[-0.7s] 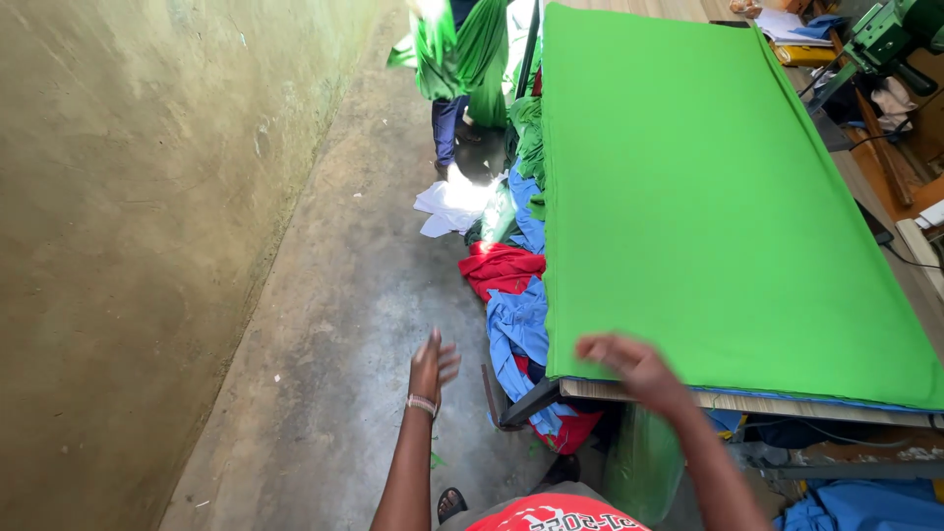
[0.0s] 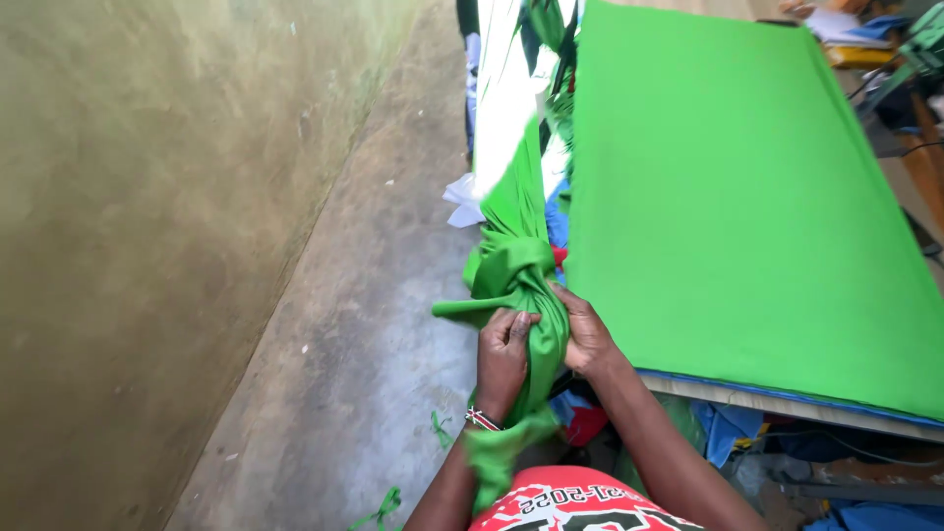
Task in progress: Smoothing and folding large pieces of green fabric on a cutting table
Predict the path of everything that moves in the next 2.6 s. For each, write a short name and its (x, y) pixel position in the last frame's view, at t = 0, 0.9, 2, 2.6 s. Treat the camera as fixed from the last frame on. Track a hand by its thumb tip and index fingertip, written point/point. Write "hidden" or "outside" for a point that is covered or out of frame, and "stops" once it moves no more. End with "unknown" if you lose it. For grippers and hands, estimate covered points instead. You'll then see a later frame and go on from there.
large green fabric piece: (516, 251) (512, 296) (459, 291) (418, 271)
left hand: (523, 310)/(541, 316) (470, 378)/(482, 385) (310, 375)/(311, 359) (282, 362)/(280, 355)
right hand: (547, 285)/(526, 283) (521, 345)/(506, 337) (564, 442)/(541, 432) (586, 426)/(581, 405)

